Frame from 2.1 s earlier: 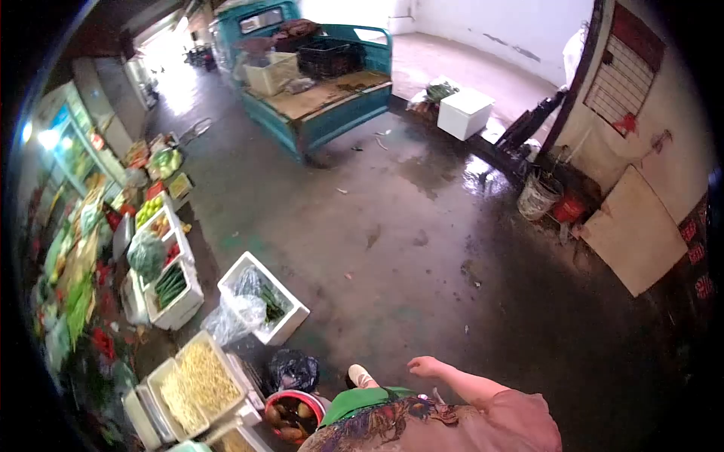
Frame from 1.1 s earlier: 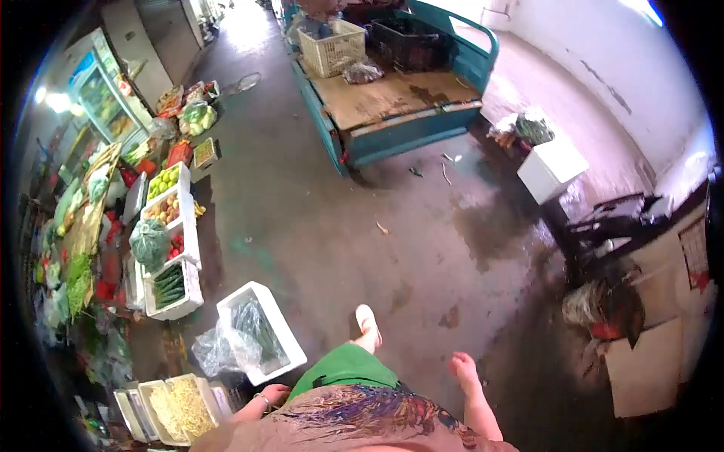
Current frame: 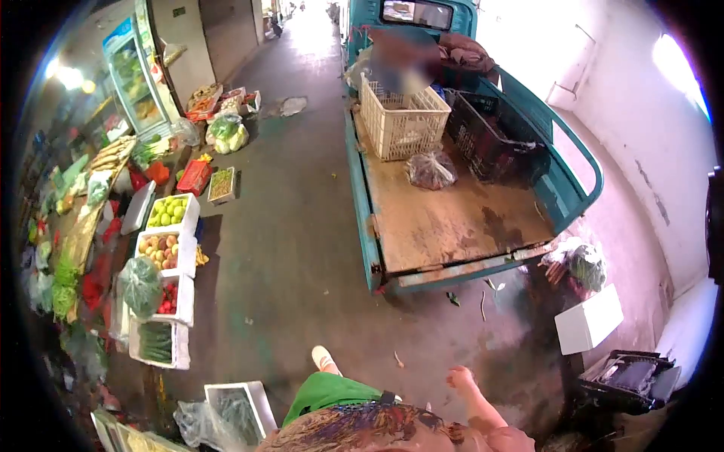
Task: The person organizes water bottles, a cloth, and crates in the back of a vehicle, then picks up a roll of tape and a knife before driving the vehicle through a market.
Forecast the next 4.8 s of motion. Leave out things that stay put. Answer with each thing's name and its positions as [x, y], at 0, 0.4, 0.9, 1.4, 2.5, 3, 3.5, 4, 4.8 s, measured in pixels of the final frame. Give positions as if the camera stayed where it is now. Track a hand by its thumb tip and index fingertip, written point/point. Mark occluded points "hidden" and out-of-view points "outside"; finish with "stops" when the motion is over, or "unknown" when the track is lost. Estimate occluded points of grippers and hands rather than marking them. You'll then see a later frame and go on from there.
cream plastic crate: [403, 119] [403, 119] [403, 119] [403, 119] [400, 103] [398, 127] [401, 113] [405, 107] [406, 103]
crumpled clear plastic bag: hidden hidden [452, 99] [452, 99] [452, 99] [452, 99] [456, 106] [457, 112] [494, 133]
left hand: [286, 429]/[286, 425] [230, 336]/[231, 332] [256, 266]/[259, 265] [245, 212]/[248, 215] [367, 66]/[374, 64] [406, 65]/[412, 64] [448, 94]/[458, 94] [458, 93]/[459, 94] [443, 96]/[453, 93]
right hand: [448, 377]/[446, 372] [367, 333]/[367, 332] [370, 244]/[372, 244] [357, 106]/[358, 101] [428, 80]/[435, 78] [443, 100]/[443, 106] [444, 98]/[445, 102] stops

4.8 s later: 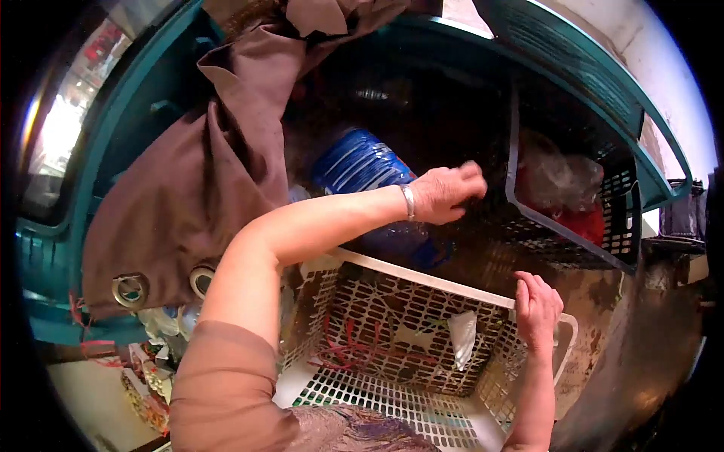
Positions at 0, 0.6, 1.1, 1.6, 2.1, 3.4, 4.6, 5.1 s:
black plastic crate: [566, 186] [566, 186] [566, 186] [566, 186] [566, 186] [577, 200] [540, 182] [548, 189]
large water bottle with blue label and handle: [371, 181] [374, 171] [323, 137] [330, 138] [404, 155] [404, 155] [404, 155] [392, 145]
brown cloth with metal eyelets: [209, 169] [209, 169] [209, 169] [209, 169] [218, 157] [235, 272] [277, 200] [325, 122]
left hand: [452, 221]/[483, 198] [415, 237]/[434, 238] [323, 116]/[342, 91] [328, 114]/[349, 69] [228, 86]/[223, 69] [268, 440]/[253, 414] [294, 384]/[292, 375] [404, 163]/[423, 128]
right hand: [524, 283]/[521, 277] [525, 283]/[523, 275] [526, 281]/[523, 274] [526, 283]/[525, 276] [528, 282]/[525, 275] [531, 253]/[542, 236] [426, 204]/[455, 183] [433, 205]/[461, 182]

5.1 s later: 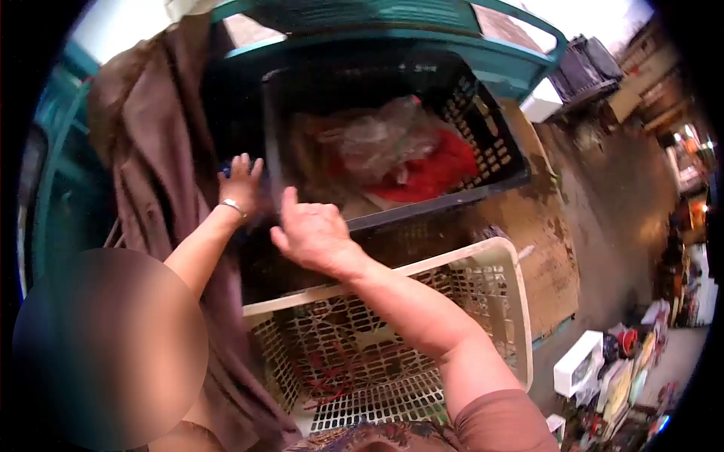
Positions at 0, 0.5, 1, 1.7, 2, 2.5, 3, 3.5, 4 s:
cream plastic crate: [379, 345] [379, 345] [379, 345] [379, 345] [379, 345] [372, 361] [399, 400] outside outside
black plastic crate: [387, 141] [362, 137] [342, 144] [255, 207] [214, 241] [300, 268] [300, 268] [300, 268] hidden
large water bottle with blue label and handle: [243, 192] [233, 188] [185, 189] [163, 187] [163, 187] hidden hidden hidden hidden
brown cloth with metal eyelets: [170, 215] [170, 215] [170, 215] [170, 215] [152, 317] [109, 364] [185, 386] [228, 440] [338, 375]
left hand: [259, 202]/[257, 161] [243, 192]/[237, 149] [164, 190]/[148, 164] [153, 214]/[146, 184] [132, 270]/[99, 229] unknown
right hand: [280, 231]/[295, 194] [280, 228]/[295, 190] [261, 237]/[280, 207] [175, 289]/[190, 264] [276, 296]/[260, 262] [366, 257]/[369, 238] [363, 258]/[369, 240] [364, 281]/[356, 250] [622, 298]/[628, 281]

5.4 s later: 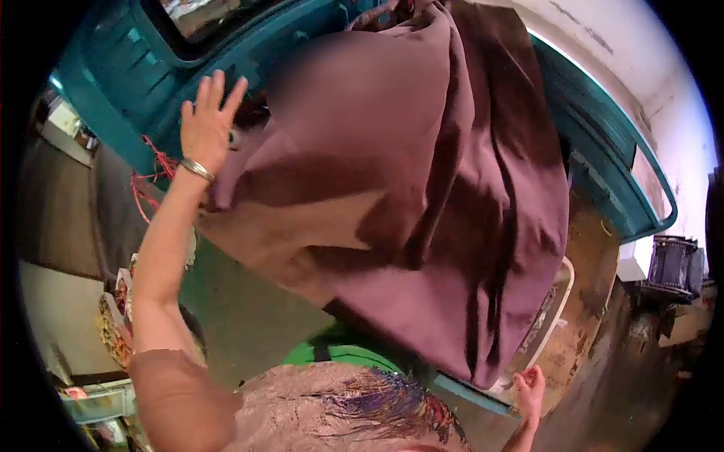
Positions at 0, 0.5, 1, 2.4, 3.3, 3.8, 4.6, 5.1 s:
cream plastic crate: [543, 316] [534, 337] [544, 318] stops
brown cloth with metal eyelets: [413, 192] [396, 241] [409, 268] [410, 157] stops
teal side gate with rail: [464, 391] [464, 391] [464, 391] [403, 360] [388, 377] [350, 414] [316, 426] [280, 347]
left hand: [217, 116]/[235, 81] [267, 166]/[267, 137] [419, 349]/[449, 335] [382, 329]/[373, 302] [426, 339]/[450, 328] [337, 430]/[361, 421] [335, 380]/[323, 371] [308, 386]/[301, 383]
right hand: [516, 378]/[523, 376] [519, 376]/[525, 373] [502, 405]/[506, 395] [426, 359]/[420, 344] [384, 434]/[384, 424] outside outside [393, 415]/[423, 396]

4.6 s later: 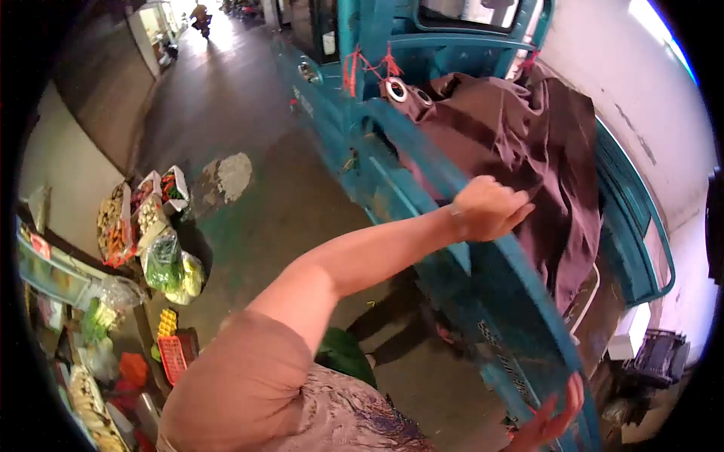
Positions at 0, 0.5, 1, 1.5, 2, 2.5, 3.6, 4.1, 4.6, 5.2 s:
teal side gate with rail: [481, 277] [451, 206] [414, 151] [412, 139] [416, 133] [507, 262] [572, 438] [572, 441] [577, 436] [582, 431]
left hand: [525, 214]/[514, 210] [489, 232]/[493, 221] [356, 171]/[344, 161] [355, 144]/[348, 137] [351, 141]/[342, 127] [341, 176]/[344, 180] [589, 445]/[611, 434] outside/[607, 447] outside/[620, 440] [618, 447]/[623, 437]
right hand: [561, 395]/[568, 379] [540, 270]/[551, 266] [540, 257]/[548, 258] [535, 239]/[540, 246] [536, 229]/[541, 238] [534, 273]/[554, 269] outside outside outside [587, 406]/[585, 405]

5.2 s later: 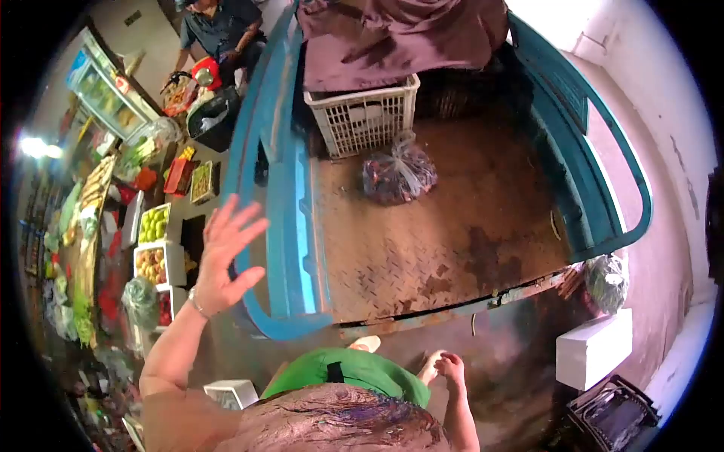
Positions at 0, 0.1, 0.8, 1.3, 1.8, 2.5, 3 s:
teal side gate with rail: [271, 192] [291, 192] [298, 211] [289, 239] [313, 271] [305, 194] [302, 168]
teal tailgate: [464, 307] [464, 307] [447, 331] [438, 343] [456, 343] [544, 315] [575, 284]
left hand: [263, 275]/[265, 228] [263, 272]/[254, 221] [255, 265]/[231, 229] [250, 264]/[229, 230] [258, 262]/[231, 230] [218, 253]/[206, 229] [213, 261]/[199, 239]
right hand: [444, 359]/[441, 356] [453, 354]/[449, 352] [485, 336]/[472, 338] [481, 336]/[467, 338] [494, 365]/[483, 366] [555, 311]/[543, 320] [564, 289]/[556, 303]

